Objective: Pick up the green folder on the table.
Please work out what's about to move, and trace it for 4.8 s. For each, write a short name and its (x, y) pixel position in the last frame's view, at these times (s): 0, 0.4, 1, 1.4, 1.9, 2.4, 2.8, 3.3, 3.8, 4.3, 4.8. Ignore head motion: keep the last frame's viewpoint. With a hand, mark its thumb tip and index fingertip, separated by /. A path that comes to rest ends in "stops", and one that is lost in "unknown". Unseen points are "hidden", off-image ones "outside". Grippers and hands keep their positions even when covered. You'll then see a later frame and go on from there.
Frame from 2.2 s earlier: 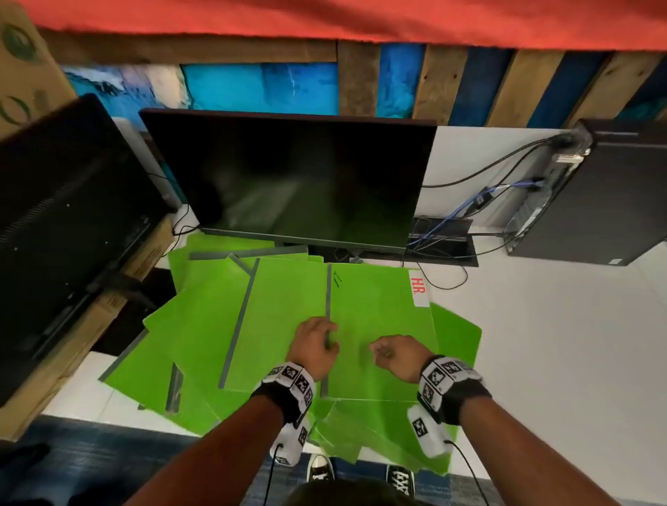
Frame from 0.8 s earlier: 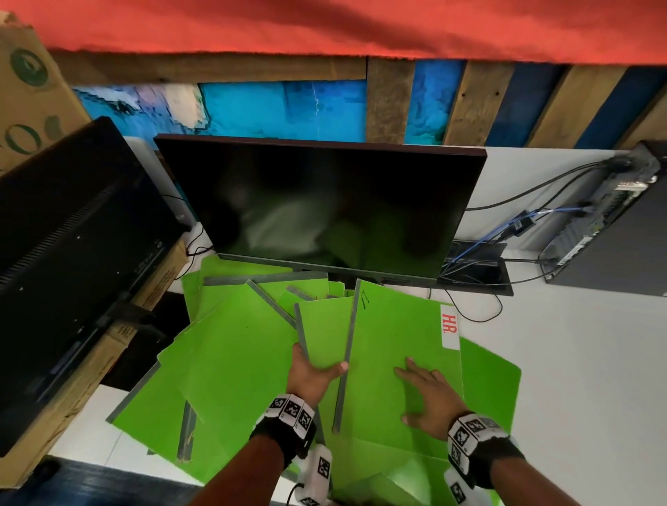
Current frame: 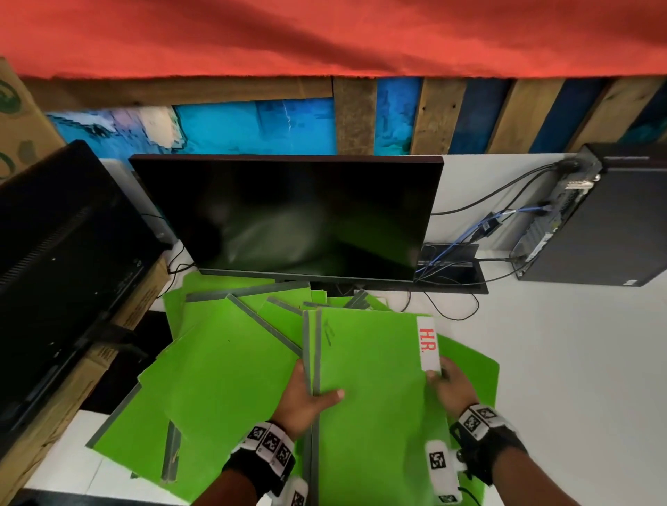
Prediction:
green folder labeled H.R.: (377, 402) (343, 397) (204, 399) (204, 401) (220, 390) (249, 394) (286, 394) (321, 354) hidden hidden hidden
green folder marked A: hidden hidden (301, 365) (297, 367) (332, 371) (365, 370) (419, 383) (424, 412) (343, 397) (294, 371) (257, 390)
bunch of plain green folders: hidden hidden hidden hidden hidden hidden hidden hidden hidden (402, 349) (380, 360)
left hand: (350, 392)/(320, 354) (304, 370)/(289, 353) (155, 387)/(147, 372) (157, 388)/(146, 373) (177, 374)/(168, 358) (208, 372)/(198, 366) (253, 363)/(240, 354) (287, 332)/(283, 310) (325, 376)/(304, 333) (259, 368)/(251, 350) (220, 385)/(211, 373)
right hand: (427, 375)/(427, 362) (390, 347)/(393, 339) (312, 371)/(327, 347) (313, 367)/(315, 353) (351, 355)/(367, 333) (404, 344)/(416, 342) (478, 351)/(483, 348) (482, 307)/(470, 285) (314, 294)/(309, 273) (345, 325)/(362, 329) (405, 366)/(446, 357)

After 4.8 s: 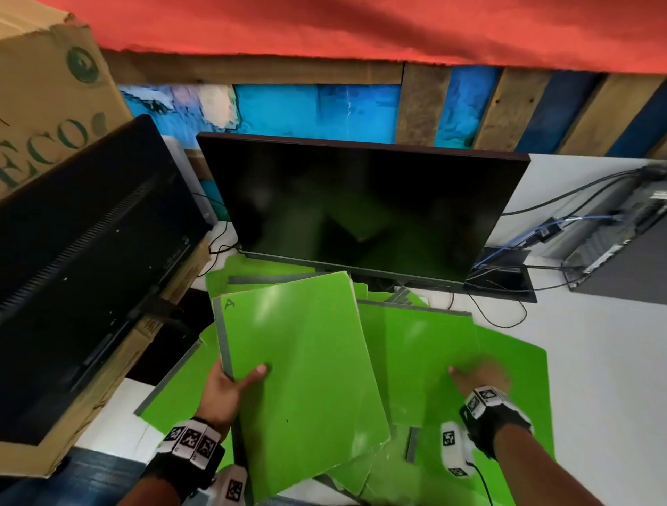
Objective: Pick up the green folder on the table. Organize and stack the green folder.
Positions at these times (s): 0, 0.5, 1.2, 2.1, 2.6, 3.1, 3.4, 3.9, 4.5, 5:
green folder marked A: (302, 378) (325, 376) (341, 367) (350, 365) (329, 366) hidden hidden hidden hidden hidden
bunch of plain green folders: (422, 360) (454, 373) (479, 391) (541, 368) (427, 375) (408, 368) (445, 372) (472, 387) (478, 398) (478, 396)
green folder marked Task List: (282, 331) (282, 331) (282, 331) (282, 331) (282, 331) (282, 331) (282, 331) (282, 331) (303, 369) (311, 385)
left hand: (269, 369)/(257, 356) (290, 363)/(281, 350) (312, 351)/(293, 338) (321, 347)/(298, 330) (348, 340)/(334, 315) (382, 351)/(353, 312) (408, 351)/(377, 313) (429, 343)/(418, 323) (331, 356)/(316, 313) (320, 341)/(311, 316)
right hand: (447, 369)/(491, 363) (516, 379)/(513, 360) (496, 323)/(492, 313) (535, 295)/(521, 290) (407, 277)/(397, 268) (428, 288)/(451, 253) (491, 345)/(487, 343) (522, 371)/(517, 369) (529, 398)/(528, 400) (528, 396)/(528, 401)

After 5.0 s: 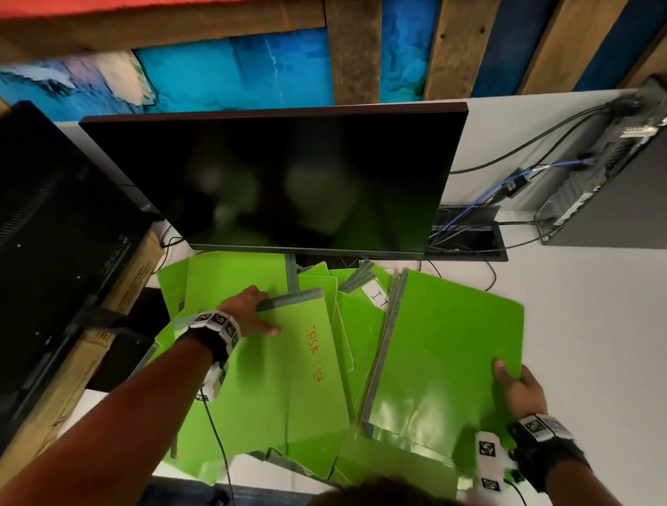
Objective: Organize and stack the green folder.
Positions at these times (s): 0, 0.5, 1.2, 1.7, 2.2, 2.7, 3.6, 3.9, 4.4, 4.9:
bunch of plain green folders: (446, 365) (447, 365) (443, 364) (452, 365) (509, 371) hidden hidden hidden hidden hidden
green folder marked Task List: (273, 376) (252, 355) (255, 369) (367, 345) (483, 363) (483, 405) (458, 374) (455, 373) (458, 374) (451, 365)
bunch of green folders with torn edge: (238, 276) (238, 276) (238, 276) (238, 276) (238, 276) (238, 276) (261, 329) (263, 337) (256, 357) (270, 350)
left hand: (280, 331)/(270, 304) (273, 333)/(297, 305) (270, 333)/(303, 313) (306, 303)/(320, 278) (389, 311)/(393, 281) (399, 356)/(384, 306) (256, 359)/(227, 386) (236, 349)/(191, 370) (226, 326)/(212, 283) (266, 308)/(274, 275)
right hand: (496, 361)/(497, 364) (497, 361)/(498, 363) (495, 360)/(496, 361) (499, 363)/(496, 365) (504, 371)/(497, 368) (506, 386)/(499, 375) (507, 348)/(505, 352) (506, 349)/(512, 354) (506, 348)/(506, 355) (507, 349)/(503, 353)

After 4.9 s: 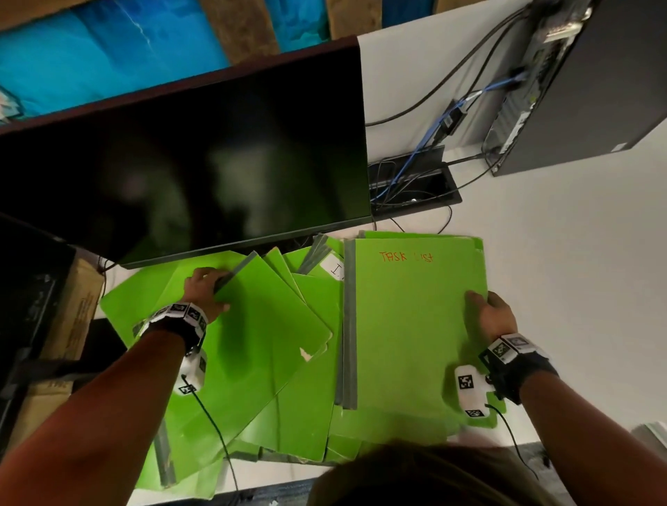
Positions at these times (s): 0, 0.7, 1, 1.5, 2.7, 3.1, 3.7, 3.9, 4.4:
green folder marked Task List: (413, 329) (417, 329) (416, 328) (416, 324) (417, 326) (426, 336) (439, 351) (440, 350) (425, 326)
bunch of green folders with torn edge: (245, 349) (234, 360) (200, 383) (136, 326) hidden (459, 247) (325, 376) (317, 373) (216, 363)
left hand: (227, 310)/(228, 274) (212, 303)/(211, 272) (162, 327)/(158, 296) (86, 276)/(78, 249) unknown

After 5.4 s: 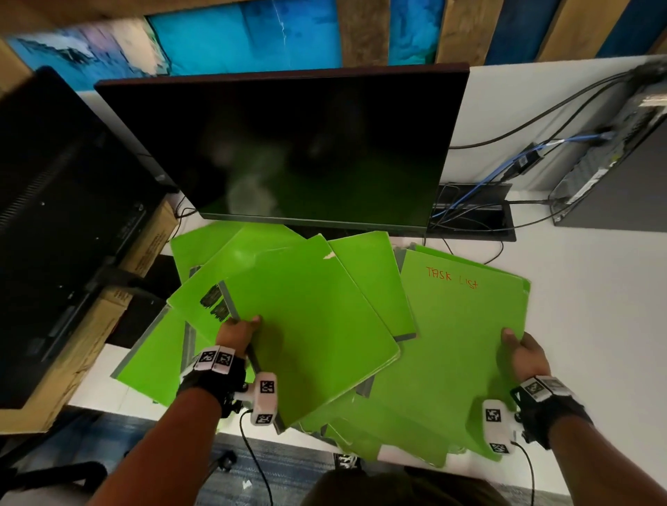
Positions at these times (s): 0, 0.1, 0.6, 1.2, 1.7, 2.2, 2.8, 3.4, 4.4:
bunch of green folders with torn edge: (307, 329) (300, 327) (268, 323) (274, 319) (236, 299) (329, 284) (440, 358) (441, 351) (443, 350)
green folders labeled I.T: (356, 350) (356, 350) (356, 350) (356, 350) (356, 350) (356, 350) (356, 350) (356, 350) (361, 318)
left hand: (261, 319)/(250, 329) (250, 314)/(238, 323) (220, 299)/(218, 311) (231, 329)/(228, 342) (195, 315)/(193, 311) (265, 249)/(263, 221) (398, 308)/(383, 273) (341, 299)/(328, 262) (353, 298)/(326, 282)

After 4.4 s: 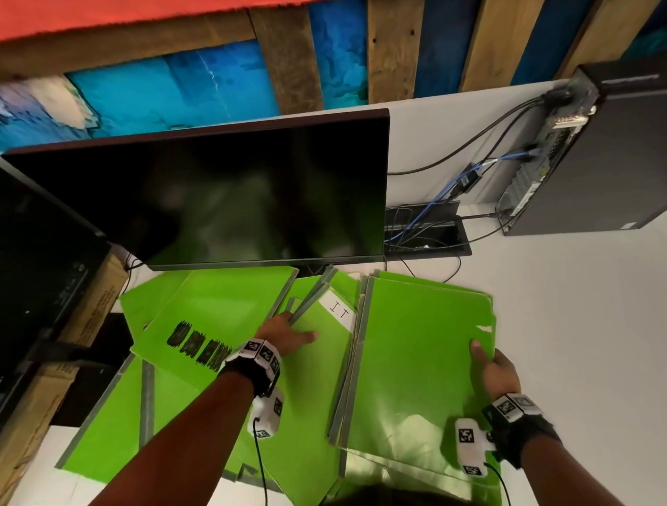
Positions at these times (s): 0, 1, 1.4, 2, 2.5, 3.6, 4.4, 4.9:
bunch of green folders with torn edge: (417, 376) (427, 375) (413, 360) (416, 366) hidden hidden hidden hidden
green folders labeled I.T: (304, 391) (305, 391) (243, 388) (167, 419) (418, 371) (405, 380) (407, 386) (406, 390)
green folders with small nick: hidden hidden hidden hidden hidden (320, 331) (316, 341) (213, 354)
left hand: (320, 336)/(292, 320) (325, 340)/(312, 318) (229, 319)/(213, 317) (185, 282)/(175, 263) (369, 299)/(356, 277) (306, 353)/(289, 320) (304, 353)/(290, 336) (158, 355)/(150, 339)

